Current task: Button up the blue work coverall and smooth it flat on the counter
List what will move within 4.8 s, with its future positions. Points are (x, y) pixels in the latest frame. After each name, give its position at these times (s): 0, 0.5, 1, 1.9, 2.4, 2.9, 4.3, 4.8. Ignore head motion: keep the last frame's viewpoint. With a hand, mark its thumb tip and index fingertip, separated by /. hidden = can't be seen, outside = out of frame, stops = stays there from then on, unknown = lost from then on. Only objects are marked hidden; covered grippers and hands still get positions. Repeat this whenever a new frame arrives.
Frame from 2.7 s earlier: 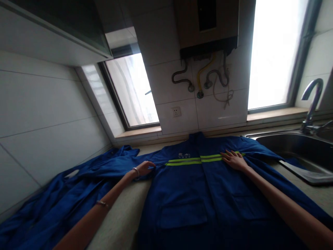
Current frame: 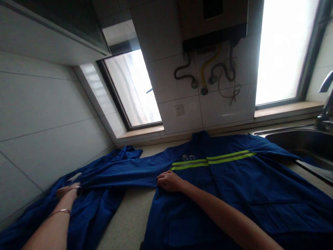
right hand: (160, 185)/(158, 186) (174, 165)/(174, 159) (183, 176)/(182, 167) (192, 182)/(186, 177) outside/(153, 245) outside (219, 153)/(214, 149) unknown

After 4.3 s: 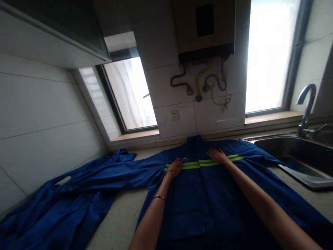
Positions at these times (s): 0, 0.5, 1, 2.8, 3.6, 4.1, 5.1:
left hand: (182, 165)/(183, 161) (182, 166)/(183, 160) (181, 165)/(183, 161) (181, 165)/(179, 160) (183, 165)/(180, 159) (165, 170)/(165, 165) (166, 165)/(163, 161)

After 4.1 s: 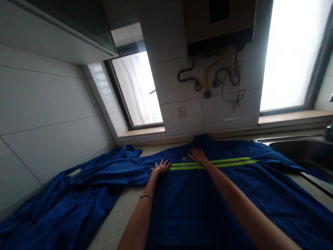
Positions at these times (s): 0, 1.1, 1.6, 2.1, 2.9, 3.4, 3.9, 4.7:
blue work coverall with yellow-green reflective stripes: (211, 190) (213, 195) (212, 192) (212, 192) (217, 197) (217, 199) (218, 205) (218, 212)
left hand: (170, 169)/(170, 163) (171, 164)/(168, 159) (171, 163)/(168, 159) (171, 163)/(168, 159) (169, 159)/(171, 162) (175, 171)/(173, 174) (188, 161)/(185, 156) (205, 184)/(206, 173)
right hand: (187, 155)/(191, 149) (268, 175)/(261, 165) unknown

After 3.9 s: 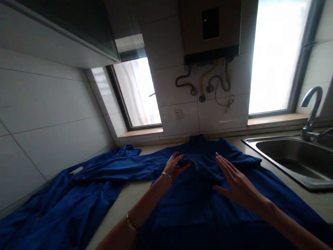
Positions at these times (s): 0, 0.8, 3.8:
left hand: (184, 155)/(181, 151) (196, 169)/(197, 162) (154, 170)/(155, 164)
right hand: (216, 183)/(216, 158) (213, 168)/(205, 160) unknown

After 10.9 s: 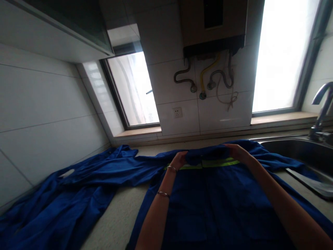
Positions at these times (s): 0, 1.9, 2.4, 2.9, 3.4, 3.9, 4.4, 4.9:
left hand: (188, 153)/(190, 153) (183, 154)/(186, 156) (185, 154)/(186, 156) (210, 148)/(214, 141) (204, 142)/(207, 142) (201, 140)/(205, 140) (206, 145)/(205, 144) (191, 146)/(192, 145)
right hand: (225, 147)/(222, 145) (232, 148)/(231, 149) (232, 146)/(232, 147) (230, 145)/(229, 143) (234, 152)/(228, 147) (228, 157)/(223, 154) (215, 142)/(215, 144) (217, 142)/(217, 142)

